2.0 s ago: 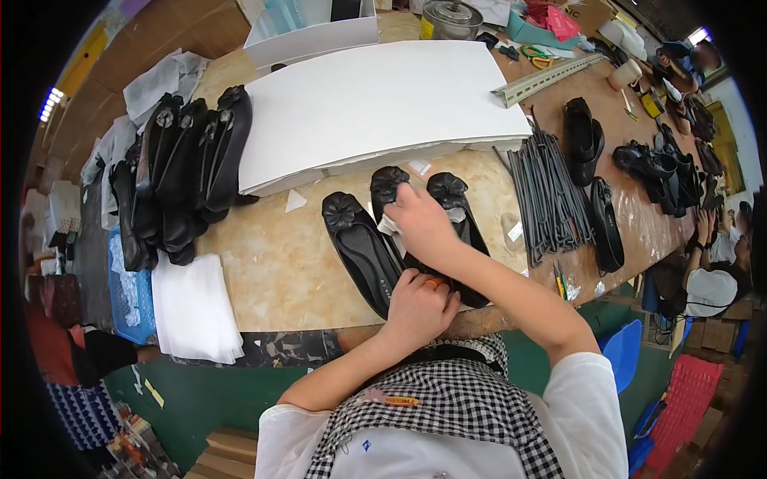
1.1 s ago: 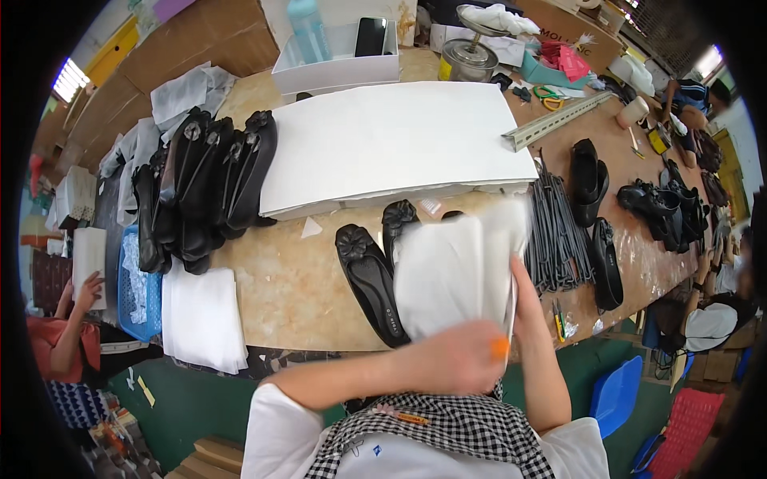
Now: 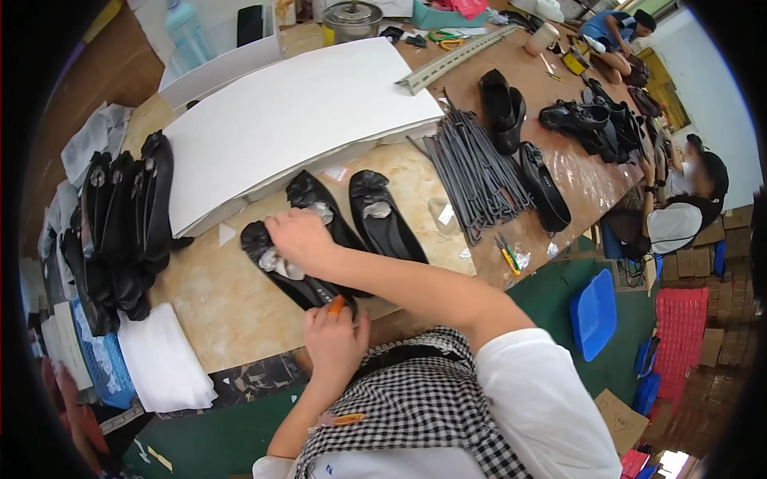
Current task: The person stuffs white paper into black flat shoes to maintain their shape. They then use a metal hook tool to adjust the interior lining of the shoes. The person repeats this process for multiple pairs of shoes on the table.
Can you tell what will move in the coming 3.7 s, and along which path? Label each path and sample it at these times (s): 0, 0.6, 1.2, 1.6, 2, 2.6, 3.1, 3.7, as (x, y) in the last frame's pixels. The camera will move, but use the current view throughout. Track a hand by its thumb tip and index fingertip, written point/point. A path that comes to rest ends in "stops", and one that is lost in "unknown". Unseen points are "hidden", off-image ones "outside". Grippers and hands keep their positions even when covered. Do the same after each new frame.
black flat shoe with flower: (294, 273) (270, 287) (270, 250) (276, 260) (261, 288) (238, 301) stops
black flat shoe with flower: (328, 224) (328, 224) (328, 224) (328, 224) (328, 224) (296, 234) (291, 239) (271, 283)
black flat shoe with flower: (386, 222) (386, 222) (386, 222) (386, 222) (386, 222) (386, 222) (386, 222) (369, 246)
white stuffing paper: (320, 213) (320, 213) (320, 213) (320, 213) (320, 213) (281, 213) (289, 222) (263, 256)
white stuffing paper: (282, 261) (255, 270) (266, 236) (267, 237) (251, 270) (233, 291) stops
dark gray hooked rod: hidden hidden (288, 243) (296, 242) (263, 296) (236, 320) stops
dark gray hooked rod: hidden hidden hidden hidden hidden (330, 242) (307, 246) (268, 296)
left hand: (362, 312)/(347, 309) (260, 299)/(274, 271) (249, 279)/(282, 256) (267, 292)/(286, 262) (250, 297)/(253, 286) (281, 259)/(298, 241) (284, 283)/(304, 254) (348, 262)/(333, 232)
right hand: (282, 245)/(278, 226) (470, 175)/(478, 176) (322, 264)/(316, 260) (303, 252)/(303, 238) (425, 208)/(432, 199) (364, 273)/(349, 246) (322, 270)/(319, 249) (466, 203)/(473, 201)

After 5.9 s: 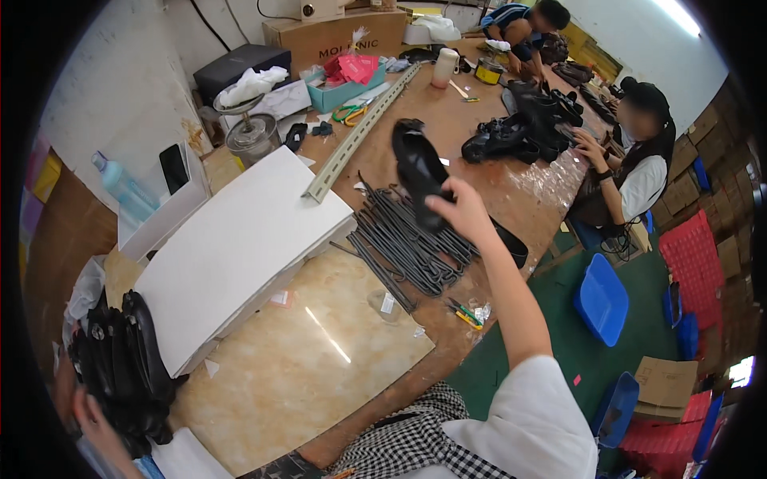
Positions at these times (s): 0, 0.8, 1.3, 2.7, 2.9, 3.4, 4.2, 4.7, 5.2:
black flat shoe with flower: (419, 171) (275, 346) (279, 386) stops
white stuffing paper: hidden hidden hidden (332, 336) (329, 324) (324, 317) stops
white stuffing paper: hidden hidden hidden hidden hidden hidden (346, 374) (292, 341) (287, 335)
left hand: (86, 398)/(80, 387) (303, 356)/(290, 357) (256, 315)/(243, 300) (408, 382)/(394, 384) (410, 384)/(394, 389) (272, 272)/(256, 248) (311, 376)/(299, 359) (369, 382)/(359, 384) (364, 382)/(355, 387)
right hand: (429, 207)/(437, 196) (370, 365)/(361, 345) (345, 358)/(341, 327) (348, 338)/(327, 322) (335, 315)/(323, 281) (368, 325)/(366, 278) (335, 367)/(312, 338) (299, 343)/(278, 340) (288, 329)/(279, 304)

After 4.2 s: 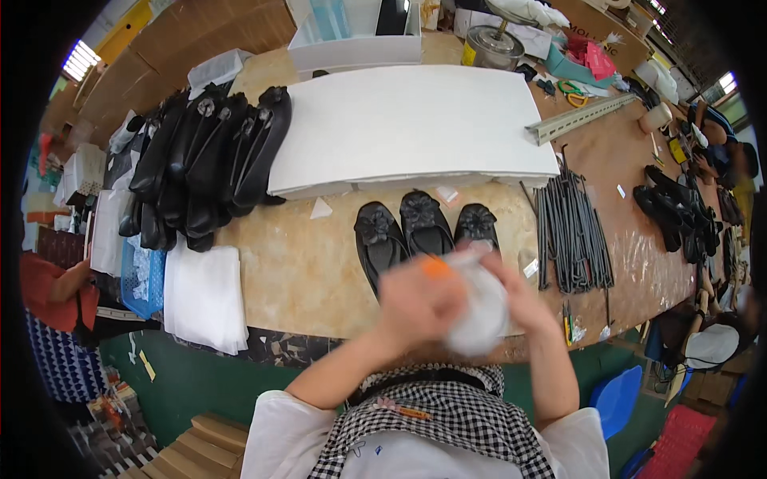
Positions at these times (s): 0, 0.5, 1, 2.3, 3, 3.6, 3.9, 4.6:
black flat shoe with flower: (380, 243) (380, 243) (380, 243) (380, 243) (380, 243) (393, 239) (387, 236) (328, 254)
black flat shoe with flower: (425, 228) (427, 255) (423, 249) (435, 247) stops
white stuffing paper: (475, 305) (421, 240) (413, 230) hidden (428, 224) stops
white stuffing paper: hidden hidden hidden (399, 281) (371, 256) (383, 226) (380, 233) hidden
dark gray hooked rod: hidden hidden hidden hidden hidden (460, 274) (410, 244) hidden
left hand: (452, 286)/(454, 263) (468, 325)/(455, 320) (463, 321)/(449, 320) (421, 311)/(412, 296) (386, 309)/(377, 293) (368, 255)/(385, 239) (358, 267)/(371, 237) (355, 269)/(325, 236)
right hand: (470, 292)/(460, 251) (427, 245)/(411, 229) (422, 226)/(429, 199) (407, 266)/(400, 246) (447, 234)/(450, 216) (464, 297)/(463, 269) (436, 299)/(427, 276) (539, 259)/(547, 260)

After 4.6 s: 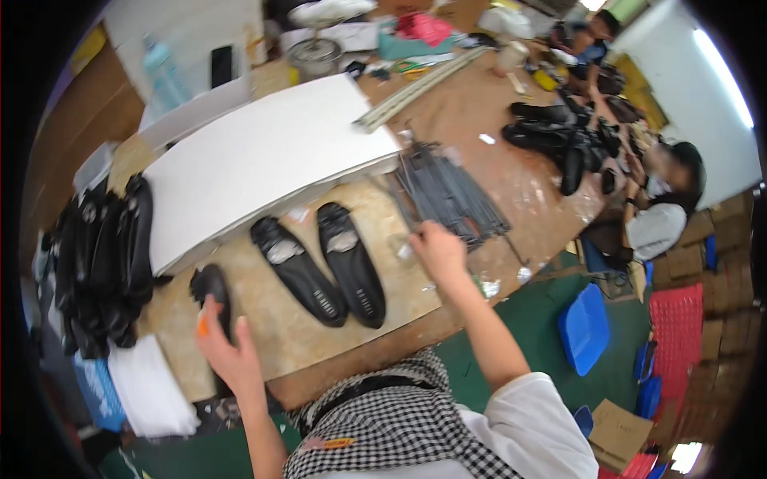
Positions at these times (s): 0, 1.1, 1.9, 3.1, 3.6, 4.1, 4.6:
black flat shoe with flower: (216, 314) (217, 331) (217, 331) (217, 331) (74, 245) hidden hidden
black flat shoe with flower: (298, 272) (264, 283) (257, 311) (260, 292) (87, 179) hidden hidden
black flat shoe with flower: (351, 263) (351, 263) (350, 263) (293, 308) (100, 194) hidden hidden
white stuffing paper: (284, 251) (252, 258) hidden hidden hidden hidden hidden
dark gray hooked rod: (401, 210) (270, 280) (254, 320) hidden hidden hidden hidden
dark gray hooked rod: hidden hidden (412, 201) (303, 312) hidden hidden hidden
left hand: (239, 318)/(202, 299) (257, 317)/(279, 291) (338, 288)/(315, 258) (288, 324)/(259, 303) (98, 227)/(83, 217) (92, 215)/(77, 199) (217, 264)/(206, 236)
right hand: (414, 236)/(423, 233) (282, 302)/(278, 283) (418, 226)/(427, 228) (386, 263)/(376, 248) (384, 273)/(375, 263) (523, 212)/(520, 203) (512, 149)/(512, 145)

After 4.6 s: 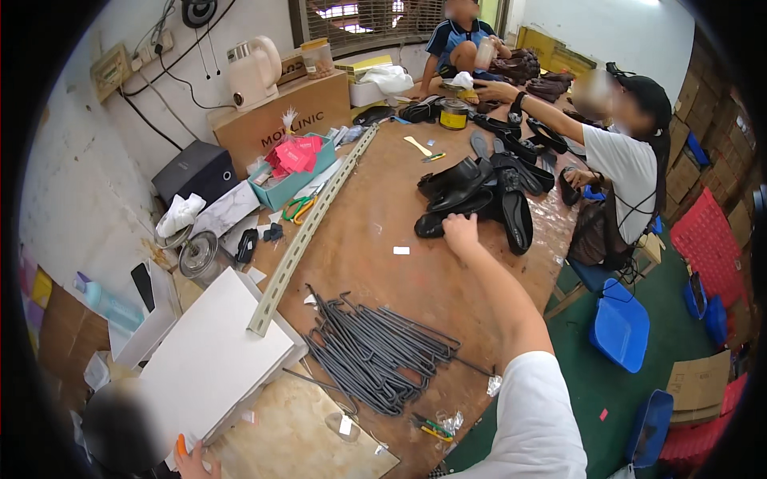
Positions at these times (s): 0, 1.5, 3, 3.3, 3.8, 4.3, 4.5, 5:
black flat shoe with flower: hidden (382, 301) outside stops
black flat shoe with flower: hidden (403, 269) (264, 468) stops
black flat shoe with flower: hidden (436, 258) (267, 420) (267, 420) (306, 443) (303, 444) (298, 453) (298, 453)
white stuffing paper: hidden hidden outside outside (290, 447) (284, 448) stops
white stuffing paper: hidden hidden hidden hidden hidden hidden (192, 386) (248, 464)
left hand: (212, 460)/(196, 441) (385, 405)/(366, 362) outside (257, 477)/(238, 462) outside outside/(317, 470) (202, 383)/(176, 359) outside
right hand: (448, 232)/(446, 226) (414, 309)/(422, 299) (326, 447)/(311, 446) outside/(292, 448) (305, 434)/(295, 430) (307, 433)/(292, 410) (291, 433)/(281, 417) (275, 432)/(274, 433)

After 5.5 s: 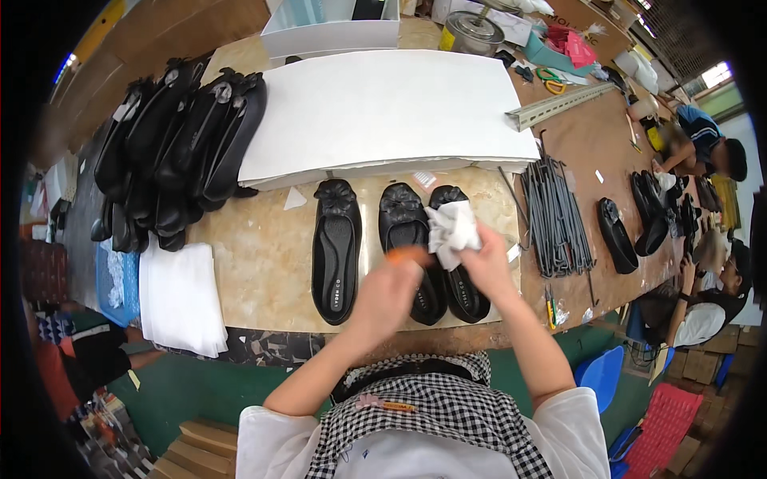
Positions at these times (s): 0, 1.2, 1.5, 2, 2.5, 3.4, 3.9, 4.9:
white stuffing paper: (453, 232) (418, 228) stops
white stuffing paper: hidden hidden hidden hidden hidden (379, 105) (406, 299) (360, 234)
metal pump can with cloth on top: (471, 36) (478, 38) (507, 18) (622, 115) stops
left hand: (420, 272)/(423, 259) (301, 264)/(283, 245) (290, 268)/(272, 251) (297, 267)/(275, 244) (292, 263)/(276, 241) (392, 106)/(385, 85) (376, 284)/(369, 259) (392, 307)/(383, 282)
right hand: (441, 264)/(438, 234) (496, 5)/(488, 6) (574, 1)/outside (651, 99)/(646, 96) (643, 101)/(634, 104) (507, 291)/(516, 260) (429, 289)/(436, 230) (406, 225)/(405, 194)

